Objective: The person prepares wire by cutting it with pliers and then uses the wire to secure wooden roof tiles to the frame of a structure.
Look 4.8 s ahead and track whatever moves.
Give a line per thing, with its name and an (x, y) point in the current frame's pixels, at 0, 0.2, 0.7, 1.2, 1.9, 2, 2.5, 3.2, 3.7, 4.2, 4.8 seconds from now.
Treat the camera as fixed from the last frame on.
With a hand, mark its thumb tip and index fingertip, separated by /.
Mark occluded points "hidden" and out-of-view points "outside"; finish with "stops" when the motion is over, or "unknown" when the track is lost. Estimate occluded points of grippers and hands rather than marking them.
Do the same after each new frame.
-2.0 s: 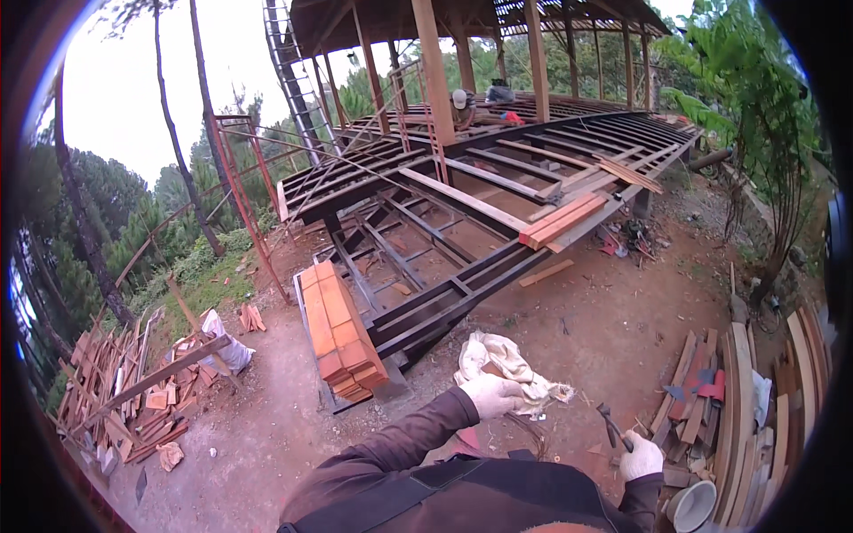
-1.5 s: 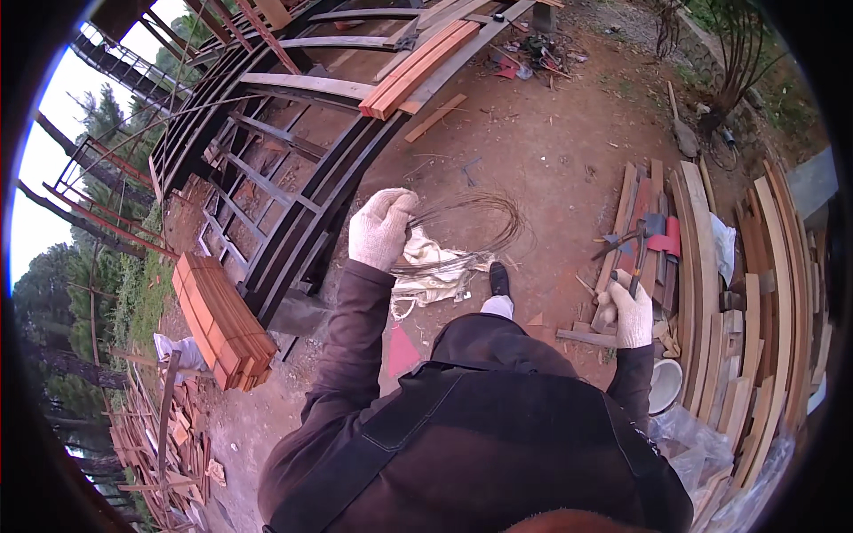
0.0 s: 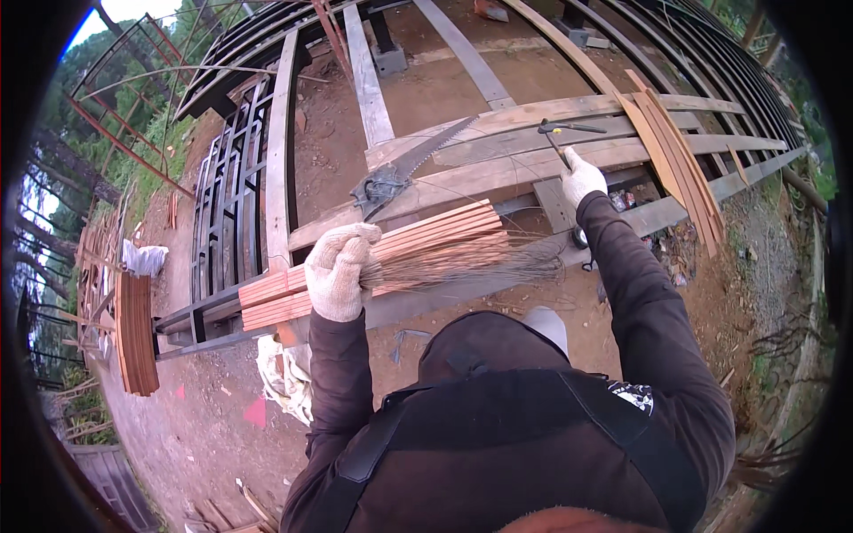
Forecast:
coil of metal wire: (460, 263) (488, 225) (513, 197) (528, 177) (571, 147) (575, 136) (502, 151) (469, 146) (529, 119) (590, 135) (622, 152)
left hand: (355, 239)/(364, 229) (386, 207)/(395, 201) (450, 171)/(452, 174) (474, 165)/(477, 169) (549, 168)/(531, 167) (557, 172)/(541, 172) (440, 164)/(444, 175) (398, 136)/(404, 151) (483, 90)/(489, 104) (551, 107)/(557, 118) (721, 202)/(718, 147)
right hand: (565, 168)/(567, 151) (556, 158)/(553, 145) (546, 138)/(503, 110) (549, 91)/(533, 92) (567, 81)/(557, 75) (578, 33)/(577, 33) (701, 41)/(695, 39) (759, 124)/(756, 121) (790, 213)/(787, 213) (795, 244)/(789, 248) (796, 211)/(792, 212)

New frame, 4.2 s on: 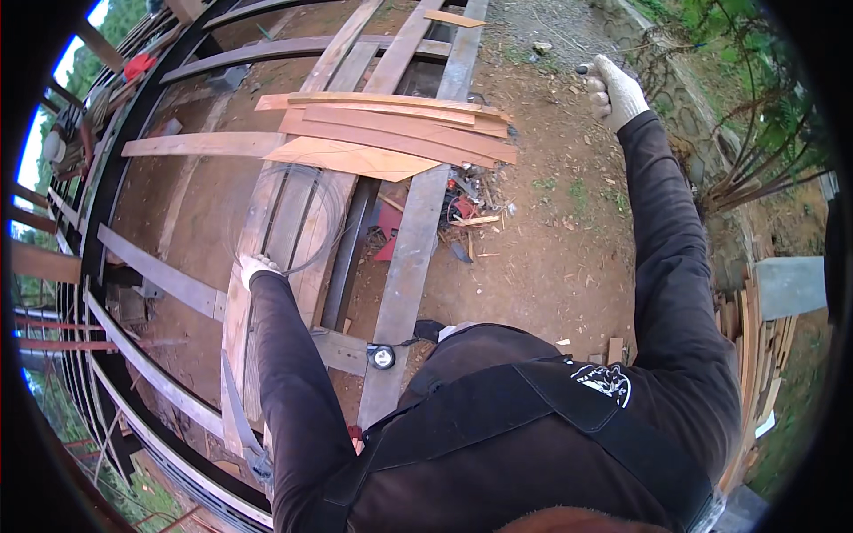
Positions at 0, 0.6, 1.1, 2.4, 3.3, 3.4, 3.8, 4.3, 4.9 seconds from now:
coil of metal wire: (291, 220) (318, 263) stops
black cutting pliers: (273, 339) (273, 339) (273, 339) (262, 329) (242, 102) (271, 106) (409, 244) (428, 259) (424, 264)
left hand: (242, 252)/(255, 255) (443, 258)/(361, 197) (387, 291)/(393, 266) (342, 447)/(343, 440) (292, 457)/(286, 449) (301, 470)/(296, 460) (350, 472)/(339, 457) (389, 431)/(384, 411) (401, 424)/(403, 405)
right hand: (598, 59)/(594, 72) (583, 62)/(577, 73) (389, 82)/(323, 97) (299, 337)/(284, 323) (253, 114)/(231, 126) (293, 120)/(278, 137) (460, 232)/(445, 239) (463, 263)/(453, 260) (442, 267)/(436, 263)

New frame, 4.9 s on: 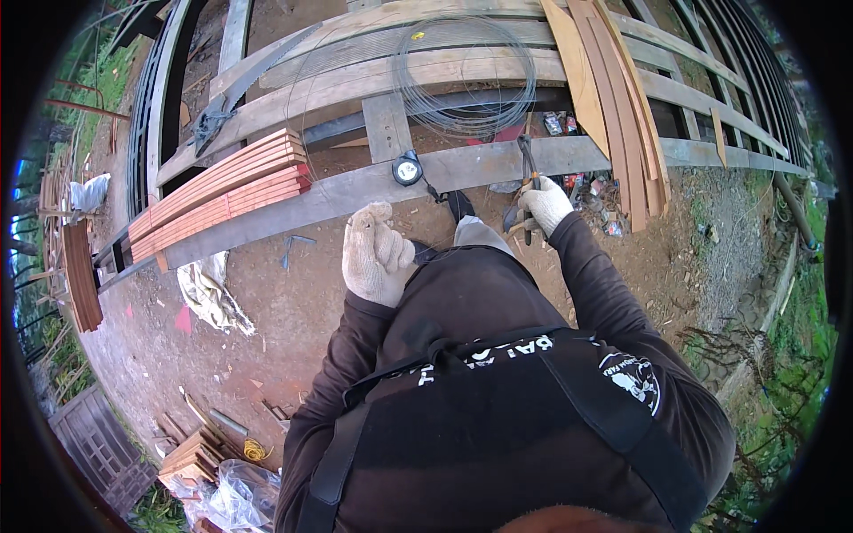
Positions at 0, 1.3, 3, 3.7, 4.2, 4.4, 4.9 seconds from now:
black cutting pliers: (529, 173) (527, 193) (506, 171) (509, 167) stops
single length of thin wire: hidden hidden (361, 271) (323, 279) (319, 325) (316, 343) (253, 387)
left hand: (361, 216)/(385, 208) (329, 222)/(350, 209) (265, 246)/(286, 225) (237, 303)/(243, 282) (207, 374)/(202, 356) (203, 406)/(193, 387) (212, 386)/(208, 366)
right hand: (524, 195)/(523, 188) (520, 209)/(516, 205) (514, 190)/(522, 174) (412, 223)/(393, 169) (412, 265)/(402, 260) (414, 268)/(403, 266) (258, 366)/(238, 351)

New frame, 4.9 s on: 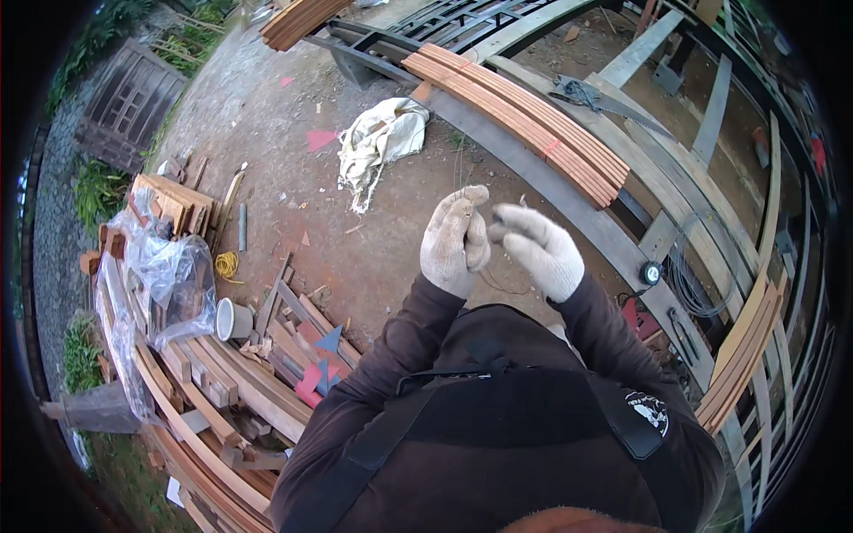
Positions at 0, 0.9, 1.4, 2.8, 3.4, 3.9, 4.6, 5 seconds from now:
single length of thin wire: (480, 253) (537, 117) (500, 120) (502, 140) (567, 201) (606, 228) (608, 200) (606, 191)
left hand: (458, 204)/(478, 193) (496, 135)/(507, 140) (478, 143)/(491, 141) (491, 117)/(496, 138) (588, 143)/(592, 155) (566, 183)/(606, 161) (568, 167)/(611, 149) (571, 163)/(616, 144)
right hand: (512, 250)/(500, 221) (569, 119)/(565, 105) (518, 128)/(515, 115) (510, 151)/(540, 130) (564, 239)/(574, 236) (605, 233)/(609, 231) (606, 206)/(604, 199) (581, 173)/(575, 164)

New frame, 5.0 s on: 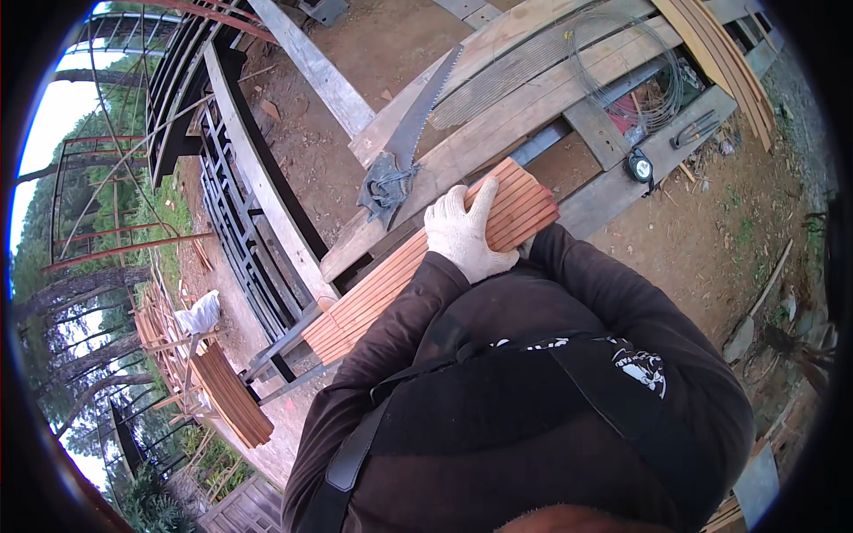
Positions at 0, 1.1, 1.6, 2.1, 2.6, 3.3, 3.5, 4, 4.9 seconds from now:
single length of thin wire: (525, 178) (481, 158) (464, 155) (466, 152) (464, 161) (430, 229) (475, 150) (451, 157) (510, 239)
tied bundle of reddish wooden roof tiles: (416, 260) (452, 260) (444, 260) (444, 256) (441, 261) (416, 281) (432, 271) (445, 264) (419, 259)
left hand: (508, 255)/(491, 180) (483, 204)/(492, 200) (472, 190)/(476, 187) (465, 174)/(463, 176) (467, 184)/(467, 185) (429, 227)/(421, 229) (474, 167)/(454, 143) (458, 170)/(462, 168) (493, 232)/(495, 228)
right hand: (495, 203)/(479, 202) (525, 234)/(518, 229) (533, 237)/(533, 249) (512, 222)/(523, 241) (494, 239)/(496, 249) (502, 233)/(506, 252) (502, 238)/(505, 251) (513, 246)/(513, 251) (527, 269)/(528, 266)

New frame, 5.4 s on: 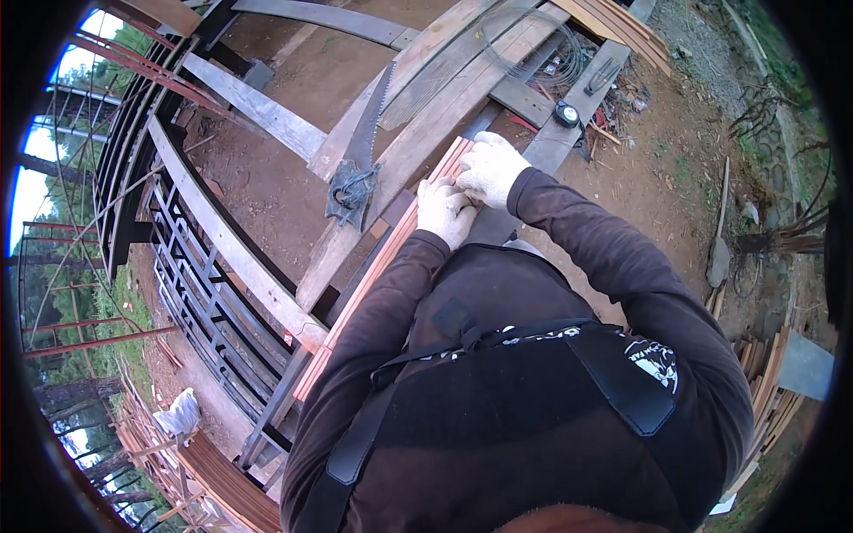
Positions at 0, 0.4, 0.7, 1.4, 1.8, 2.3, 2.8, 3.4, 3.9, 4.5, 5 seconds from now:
single length of thin wire: (460, 191) (479, 202) (470, 195) (472, 196) (466, 196) (462, 200) (466, 192) (470, 182) (479, 196) (477, 223) (467, 191)
tied bundle of reddish wooden roof tiles: (380, 264) (387, 270) (383, 272) (385, 268) (383, 266) (384, 264) (422, 275) (390, 271) (392, 273) (390, 269) (385, 276)
left hand: (472, 212)/(470, 208) (480, 207)/(475, 205) (472, 204)/(468, 204) (468, 200)/(462, 203) (461, 198)/(454, 196) (458, 195)/(452, 193) (486, 196)/(486, 191) (478, 222)/(473, 198) (474, 207)/(471, 201) (465, 213)/(465, 202) (473, 213)/(470, 207)
right hand: (471, 192)/(471, 187) (498, 228)/(497, 215) (479, 210)/(485, 204) (480, 207)/(481, 205) (479, 203)/(481, 199) (474, 214)/(482, 213) (470, 226)/(479, 227) (494, 180)/(500, 183) (503, 192)/(506, 191) (490, 250)/(487, 245) (473, 189)/(471, 186)

